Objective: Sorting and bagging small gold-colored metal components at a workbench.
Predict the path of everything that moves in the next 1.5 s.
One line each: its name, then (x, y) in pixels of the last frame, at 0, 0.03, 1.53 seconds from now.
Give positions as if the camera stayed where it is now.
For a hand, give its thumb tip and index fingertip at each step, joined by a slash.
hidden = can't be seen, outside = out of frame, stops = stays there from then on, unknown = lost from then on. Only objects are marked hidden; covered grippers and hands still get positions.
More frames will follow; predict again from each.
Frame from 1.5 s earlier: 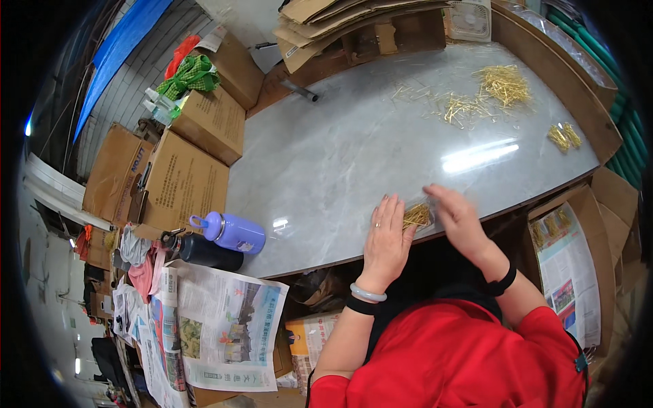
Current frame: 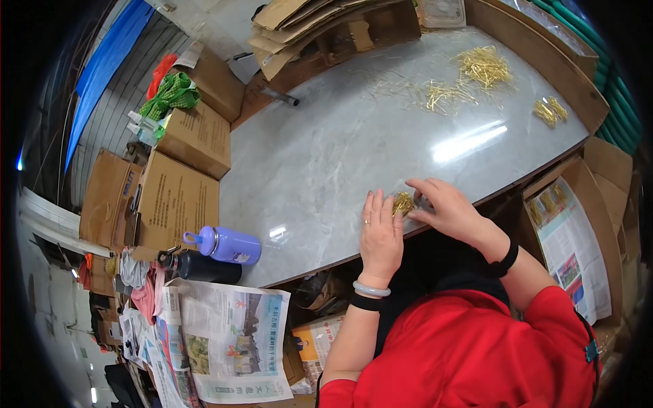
clear bag of gold pins: (404, 204) (403, 203) (532, 139)
left hand: (399, 214)/(390, 197) (399, 214)/(390, 197) (372, 212)/(354, 197)
right hand: (410, 209)/(409, 183) (410, 211)/(410, 183) (546, 139)/(544, 143)

